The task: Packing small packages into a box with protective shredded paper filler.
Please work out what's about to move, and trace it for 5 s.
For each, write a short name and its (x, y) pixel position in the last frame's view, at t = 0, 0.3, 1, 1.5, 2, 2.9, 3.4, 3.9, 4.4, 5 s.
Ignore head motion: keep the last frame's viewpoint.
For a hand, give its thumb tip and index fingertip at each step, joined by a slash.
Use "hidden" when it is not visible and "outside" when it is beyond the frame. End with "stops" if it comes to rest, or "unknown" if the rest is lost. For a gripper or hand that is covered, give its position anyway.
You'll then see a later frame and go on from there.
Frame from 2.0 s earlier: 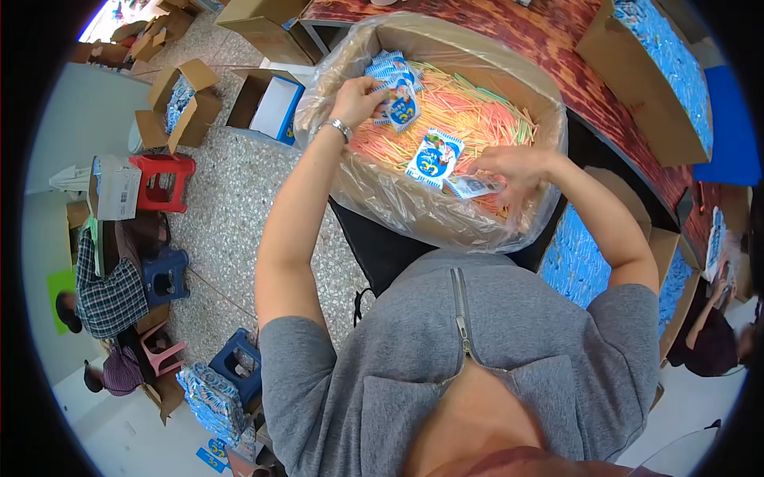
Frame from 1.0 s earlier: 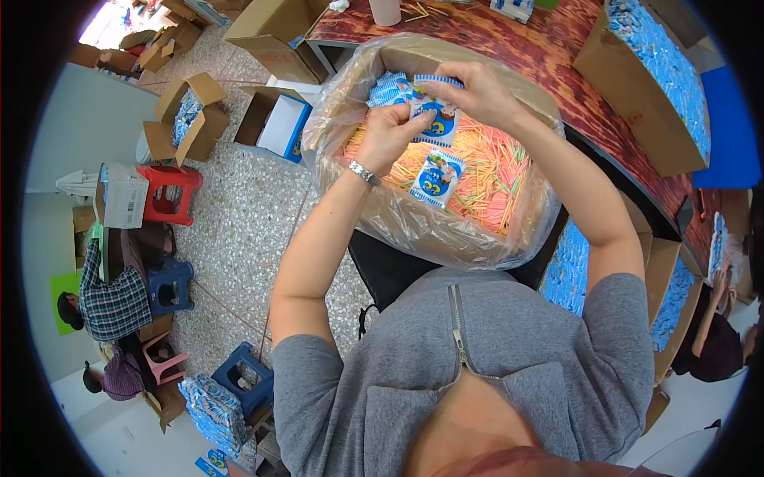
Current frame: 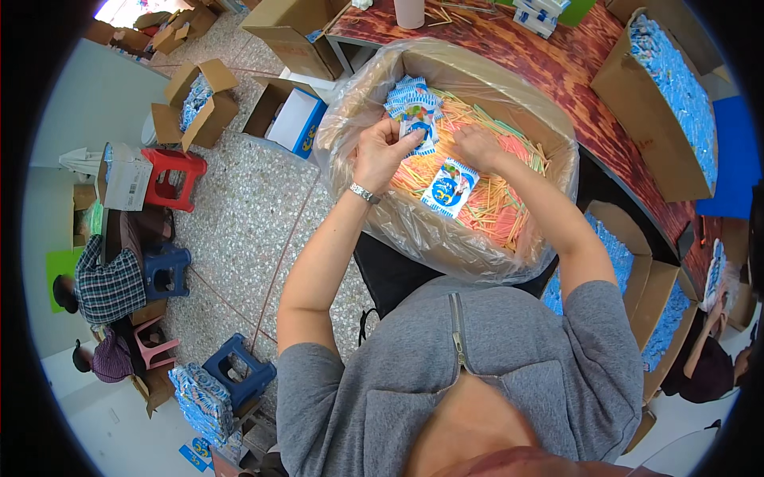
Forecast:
blue-and-white snack packet: (418, 131) (420, 131) (433, 117) (427, 117) (424, 123) (414, 135) (419, 125) hidden hidden hidden
blue-and-white snack packet: hidden hidden hidden hidden hidden hidden (449, 184) (455, 127) (424, 122) (422, 121)
bunch of colorful candy straws: (457, 135) (473, 114) (482, 126) (454, 111) hidden hidden hidden hidden hidden hidden
left hand: (421, 134)/(412, 138) (422, 135)/(415, 136) (435, 131)/(419, 134) (435, 137)/(417, 135) (438, 145)/(430, 128) (416, 149)/(411, 139) (431, 150)/(426, 141) (447, 130)/(454, 133) (428, 135)/(419, 142) (423, 134)/(417, 138)
right hand: (454, 148)/(459, 139) (467, 116)/(467, 125) (474, 139)/(469, 138) (464, 130)/(445, 99) (460, 135)/(436, 92) (414, 120)/(417, 101) (464, 175)/(471, 168) (454, 109)/(454, 111) (454, 140)/(457, 137) (450, 159)/(453, 147)

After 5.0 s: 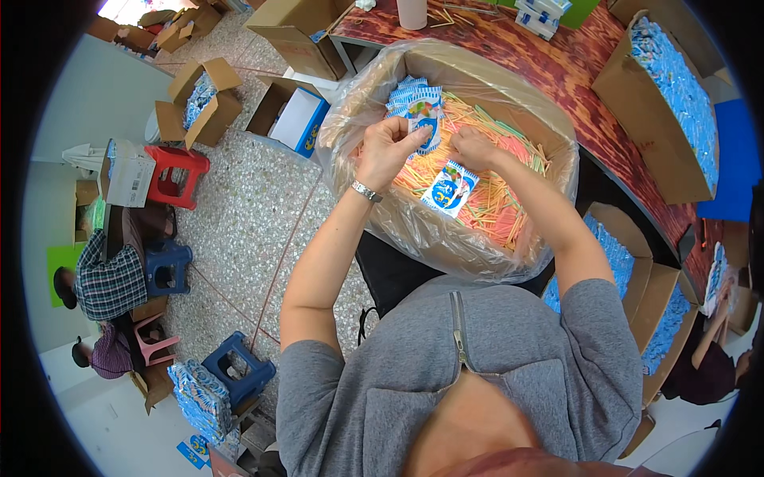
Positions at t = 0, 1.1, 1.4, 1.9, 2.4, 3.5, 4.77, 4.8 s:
blue-and-white snack packet: hidden hidden hidden hidden hidden (451, 185) (425, 130) (424, 130)
bunch of colorful candy straws: (455, 142) (478, 106) (454, 105) (425, 94) hidden hidden hidden hidden
left hand: (424, 133)/(419, 137) (427, 142)/(411, 142) (427, 140)/(411, 140) (425, 140)/(412, 130) (416, 135)/(402, 135) (419, 142)/(416, 134) stops
right hand: (452, 159)/(455, 147) (475, 114)/(472, 122) (465, 114)/(472, 104) (444, 102)/(448, 90) (438, 86)/(434, 77) (458, 176)/(474, 167) (472, 152)/(463, 139) (475, 162)/(465, 148)

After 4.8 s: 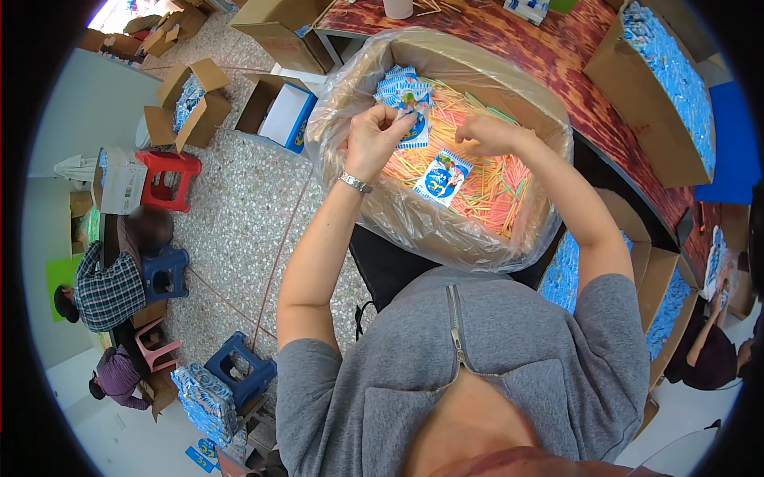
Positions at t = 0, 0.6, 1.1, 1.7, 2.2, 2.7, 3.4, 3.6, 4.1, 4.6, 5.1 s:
blue-and-white snack packet: (413, 119) (423, 117) (418, 113) (446, 109) (431, 111) (418, 109) (412, 110) (409, 113) (412, 112) (431, 115) (426, 115)
bunch of colorful candy straws: hidden hidden (470, 138) (451, 157) (458, 96) (448, 100) hidden hidden hidden hidden hidden
bunch of colorful candy straws: hidden hidden hidden hidden hidden hidden hidden hidden (460, 99) (454, 66) (435, 84)
left hand: (413, 119)/(405, 124) (423, 122)/(415, 129) (419, 119)/(413, 125) (448, 111)/(445, 118) (435, 127)/(418, 127) (431, 130)/(413, 126) (422, 127)/(397, 133) (415, 128)/(401, 119) (420, 131)/(398, 132) (438, 138)/(418, 134) (436, 138)/(414, 136)
right hand: (467, 150)/(456, 136) (465, 160)/(461, 154) (485, 141)/(490, 137) (444, 167)/(442, 179) (471, 104)/(484, 99) (466, 108)/(474, 95) (461, 126)/(462, 113) (456, 130)/(462, 113) (469, 111)/(460, 92) (451, 72)/(438, 36) (443, 88)/(429, 60)

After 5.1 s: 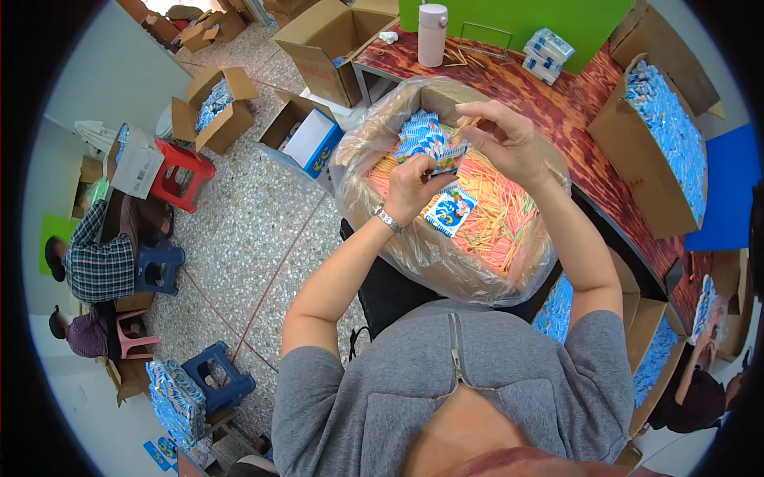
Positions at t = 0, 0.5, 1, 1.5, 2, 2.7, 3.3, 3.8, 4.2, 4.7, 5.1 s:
bundle of filled blue-and-white packets: (419, 134) (419, 134) (419, 134) (419, 134) (422, 145) (422, 150) (428, 158) (427, 130) (532, 106) (620, 165) (606, 169)
blue-and-white snack packet: (446, 157) (444, 160) (438, 155) (420, 168) hidden hidden hidden hidden hidden hidden hidden
bunch of colorful candy straws: (462, 130) (453, 143) hidden hidden hidden hidden hidden hidden hidden hidden hidden
left hand: (452, 179)/(434, 174) (452, 178)/(436, 170) (443, 166)/(428, 161) (410, 154)/(404, 145) (418, 171)/(402, 162) (420, 175)/(410, 145) (422, 194)/(413, 140) (421, 158)/(413, 125) (509, 111)/(503, 82) (603, 178)/(610, 148) (585, 188)/(599, 141)
right hand: (467, 134)/(460, 109) (461, 141)/(450, 120) (444, 155)/(432, 118) (418, 158)/(409, 140) (438, 136)/(444, 124) (437, 140)/(434, 138) (434, 192)/(432, 136) (425, 161)/(430, 104) (524, 125)/(535, 75) (608, 183)/(634, 151) (591, 188)/(617, 158)

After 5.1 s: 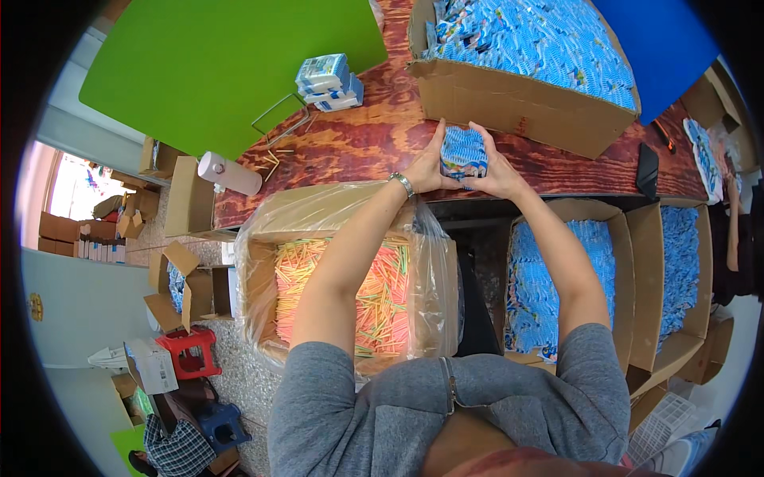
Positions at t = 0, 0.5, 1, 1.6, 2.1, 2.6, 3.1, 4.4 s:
bundle of filled blue-and-white packets: (463, 154) (466, 157) (463, 151) (509, 255) (547, 359) (544, 346) (548, 349) hidden
left hand: (462, 187)/(444, 120) (462, 189)/(451, 127) (459, 180)/(455, 133) (486, 269)/(514, 228) (501, 327)/(534, 295) (483, 342)/(504, 310) (457, 333)/(479, 297) (347, 339)/(341, 334)
right hand: (466, 183)/(474, 122) (470, 186)/(485, 119) (466, 176)/(485, 113) (491, 282)/(515, 242) (533, 363)/(556, 355) (525, 347)/(550, 359) (532, 348)/(560, 361) (351, 296)/(359, 278)

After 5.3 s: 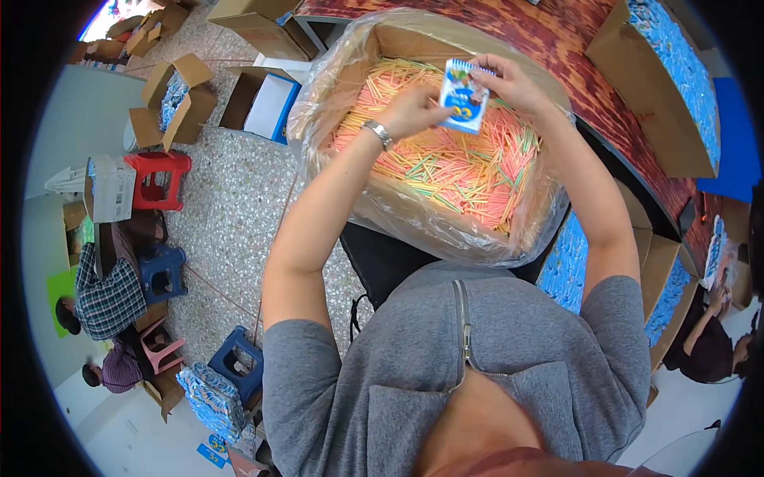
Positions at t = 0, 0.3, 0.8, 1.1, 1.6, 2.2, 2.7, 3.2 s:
stack of empty blue-and-white packets: (464, 97) (497, 138) (503, 140) stops
blue-and-white snack packet: hidden hidden hidden (500, 131) (461, 103) (388, 98) (391, 111) (389, 111)
bunch of colorful candy straws: hidden hidden hidden hidden hidden hidden (432, 123) (444, 97)
left hand: (453, 115)/(446, 109) (443, 118)/(436, 106) (430, 115)/(423, 102) (442, 121)/(433, 108) (466, 102)/(472, 104) (403, 106)/(397, 101) (403, 118)/(394, 117) (403, 120)/(380, 121)
right hand: (472, 73)/(463, 69) (498, 117)/(497, 113) (500, 121)/(500, 109) (517, 116)/(505, 109) (467, 82)/(472, 80) (437, 114)/(444, 103) (432, 140)/(437, 125) (434, 109)/(433, 109)

